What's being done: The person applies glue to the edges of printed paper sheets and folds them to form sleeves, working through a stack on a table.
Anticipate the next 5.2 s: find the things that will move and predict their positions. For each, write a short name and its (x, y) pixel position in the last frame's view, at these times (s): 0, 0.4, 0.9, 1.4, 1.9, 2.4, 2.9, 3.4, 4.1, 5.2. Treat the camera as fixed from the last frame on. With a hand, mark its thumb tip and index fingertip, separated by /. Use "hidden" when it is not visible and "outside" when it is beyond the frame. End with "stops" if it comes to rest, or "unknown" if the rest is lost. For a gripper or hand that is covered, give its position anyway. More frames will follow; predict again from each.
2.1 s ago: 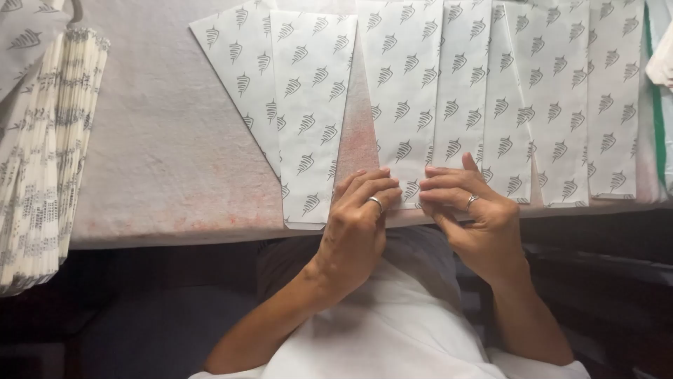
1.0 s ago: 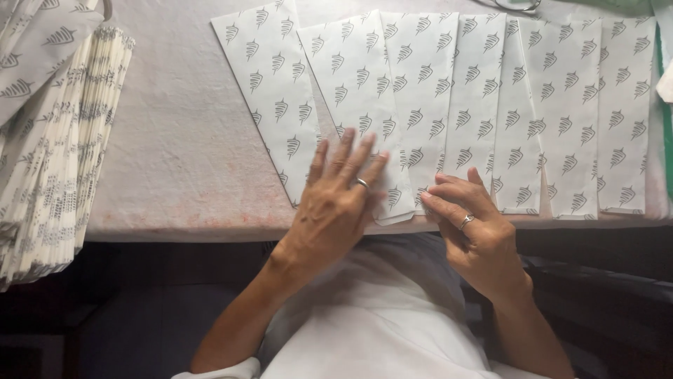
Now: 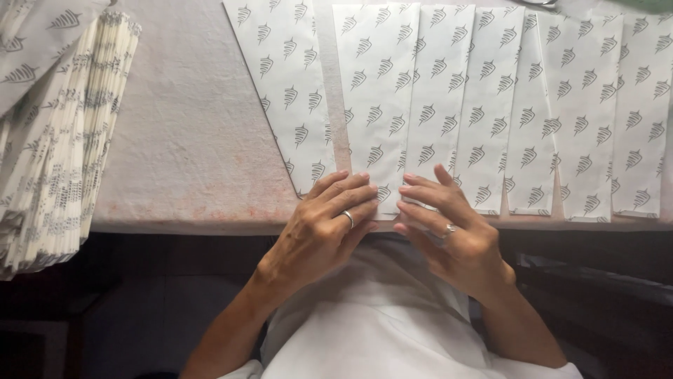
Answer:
white leaf-printed paper sleeve: (286, 93) (286, 93) (286, 93) (327, 108) (320, 105) (320, 109) stops
white leaf-printed paper sleeve: hidden hidden hidden hidden hidden hidden hidden hidden (193, 60) (261, 107)
left hand: (378, 219)/(376, 208) (374, 212)/(372, 210) (334, 199)/(362, 190) (328, 206)/(331, 180) (331, 217)/(324, 188) (323, 217)/(322, 210) (311, 204)/(319, 195) (24, 125)/outside (188, 140)/(193, 140) (277, 223)/(268, 196)
right hand: (399, 227)/(400, 209) (391, 217)/(396, 216) (389, 207)/(388, 206) (391, 213)/(374, 199) (335, 231)/(332, 209) (336, 217)/(333, 215) (340, 211)/(334, 207) (339, 206)/(336, 211) (346, 205)/(340, 211) (305, 222)/(295, 205)

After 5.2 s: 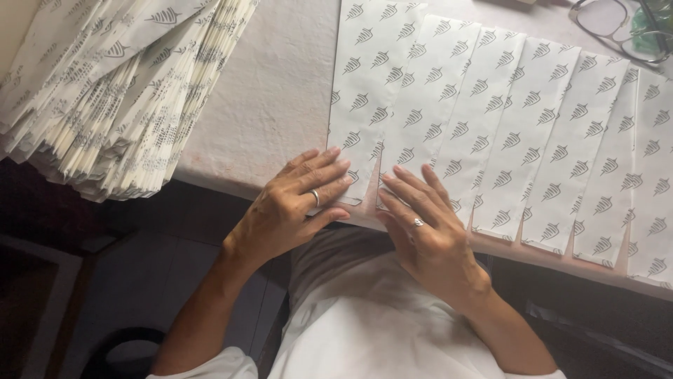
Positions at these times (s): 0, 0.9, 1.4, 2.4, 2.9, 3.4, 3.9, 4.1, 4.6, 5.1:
white leaf-printed paper sleeve: (365, 97) (365, 100) (365, 100) (368, 102) (373, 104) (373, 104) (373, 104) (377, 105) (381, 97) (389, 98)
left hand: (350, 210)/(350, 182) (340, 198)/(344, 197) (335, 202)/(338, 200) (331, 193)/(341, 185) (72, 42)/(35, 12) (161, 27)/outside (356, 19)/(351, 2) (352, 19)/outside (367, 8)/(362, 4) outside
right hand: (380, 216)/(379, 197) (352, 204)/(348, 199) (358, 204)/(351, 203) (362, 201)/(356, 199) (366, 202)/(349, 190) (371, 202)/(352, 191) (370, 205)/(352, 192) (370, 203)/(352, 191) (373, 203)/(353, 192) (376, 203)/(355, 190)

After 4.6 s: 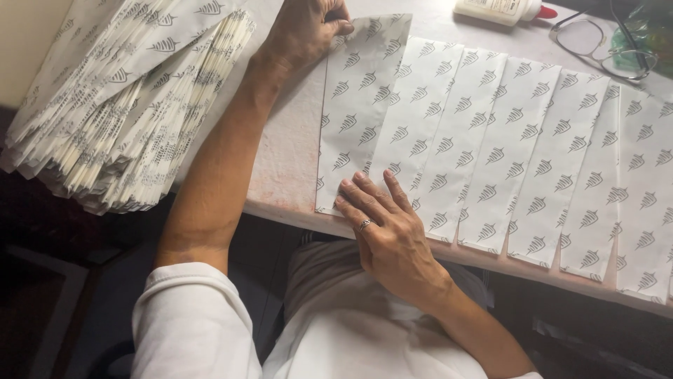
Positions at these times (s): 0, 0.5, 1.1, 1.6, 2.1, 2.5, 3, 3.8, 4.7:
white leaf-printed paper sleeve: hidden hidden hidden hidden hidden hidden (332, 82) (323, 105) (317, 104)
left hand: (355, 32)/(349, 29) (359, 16)/(356, 14) (367, 22)/(350, 25) (364, 35)/(359, 8) (97, 31)/(32, 27) (51, 101)/(77, 81) (310, 174)/(303, 146) (292, 185)/(293, 170) (279, 194)/(279, 187)
right hand: (357, 216)/(337, 205) (360, 216)/(338, 203) (361, 217)/(338, 203) (359, 217)/(337, 202) (356, 215)/(336, 201) (354, 216)/(334, 201) (354, 217)/(332, 204) (337, 213)/(318, 197) (292, 199)/(293, 201)

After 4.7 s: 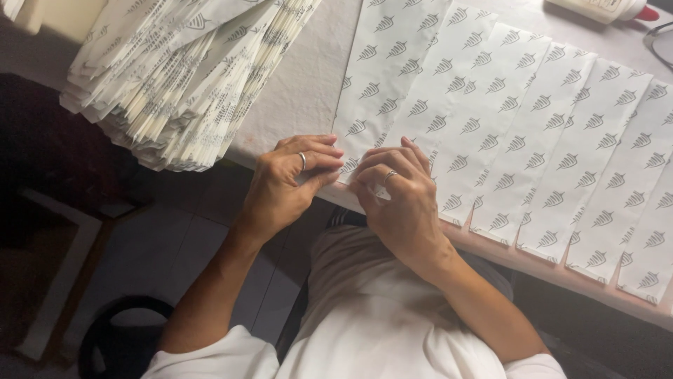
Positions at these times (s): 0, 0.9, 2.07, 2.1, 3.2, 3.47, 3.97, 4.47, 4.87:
white leaf-printed paper sleeve: hidden hidden (343, 61) (343, 62) (339, 75) (339, 69) (339, 69) (339, 69) hidden
white glue bottle with red nozzle: (597, 4) (597, 4) (597, 4) (597, 4) (597, 4) (597, 4) outside outside outside
left hand: (340, 175)/(343, 168) (126, 33)/(154, 9) (295, 170)/(304, 148) (294, 172)/(304, 146) (298, 155)/(295, 144) (289, 150)/(297, 143) (351, 154)/(362, 154) outside outside
right hand: (354, 181)/(356, 184) (360, 183)/(350, 176) (319, 179)/(316, 163) (313, 178)/(311, 160) (311, 166)/(312, 164) (327, 166)/(324, 159) (583, 27)/(585, 10) unknown

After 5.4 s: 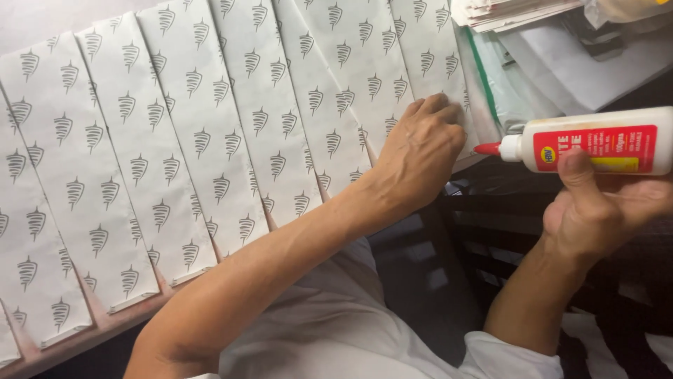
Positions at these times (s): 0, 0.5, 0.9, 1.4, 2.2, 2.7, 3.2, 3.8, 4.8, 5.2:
white glue bottle with red nozzle: (594, 144) (560, 148) (545, 159) (595, 158) (548, 158) (601, 162) (546, 158) (492, 171) (543, 155) (525, 163)
left hand: (430, 146)/(440, 161) (431, 160)/(437, 168) (434, 162)/(439, 171) (446, 161)/(439, 170) (424, 154)/(439, 161) (395, 164)/(412, 162) (406, 172)/(386, 187) (420, 196)/(389, 176) (373, 164)/(394, 157) (344, 191)/(336, 210)
right hand: (576, 145)/(652, 128) (542, 153)/(615, 141) (524, 162)/(573, 152) (572, 157)/(649, 153) (531, 162)/(575, 149) (603, 162)/(638, 150) (532, 166)/(589, 160) (474, 178)/(514, 163) (524, 160)/(547, 152) (514, 180)/(543, 167)

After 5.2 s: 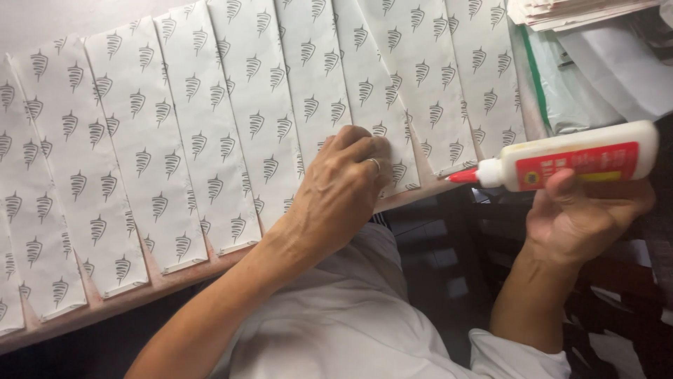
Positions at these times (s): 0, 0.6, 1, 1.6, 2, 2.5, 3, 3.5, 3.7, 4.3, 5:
white glue bottle with red nozzle: (575, 159) (528, 159) (545, 154) (558, 157) (525, 156) (528, 154) (489, 166) (532, 171) (508, 175) (541, 169) (419, 179)
left hand: (386, 169)/(375, 188) (388, 169)/(369, 185) (397, 178)/(387, 180) (380, 202)/(391, 204) (377, 180)/(381, 196) (392, 190)/(390, 181) (393, 215)/(380, 190) (389, 187)/(378, 193) (379, 180)/(377, 193) (360, 177)/(382, 167) (334, 221)/(330, 204)
right hand: (563, 173)/(594, 165) (520, 173)/(569, 163) (531, 165)/(551, 161) (549, 166)/(561, 155) (512, 168)/(541, 153) (516, 166)/(541, 157) (464, 183)/(507, 169) (507, 182)/(563, 167) (487, 191)/(539, 169) (526, 181)/(548, 172) (403, 195)/(436, 179)

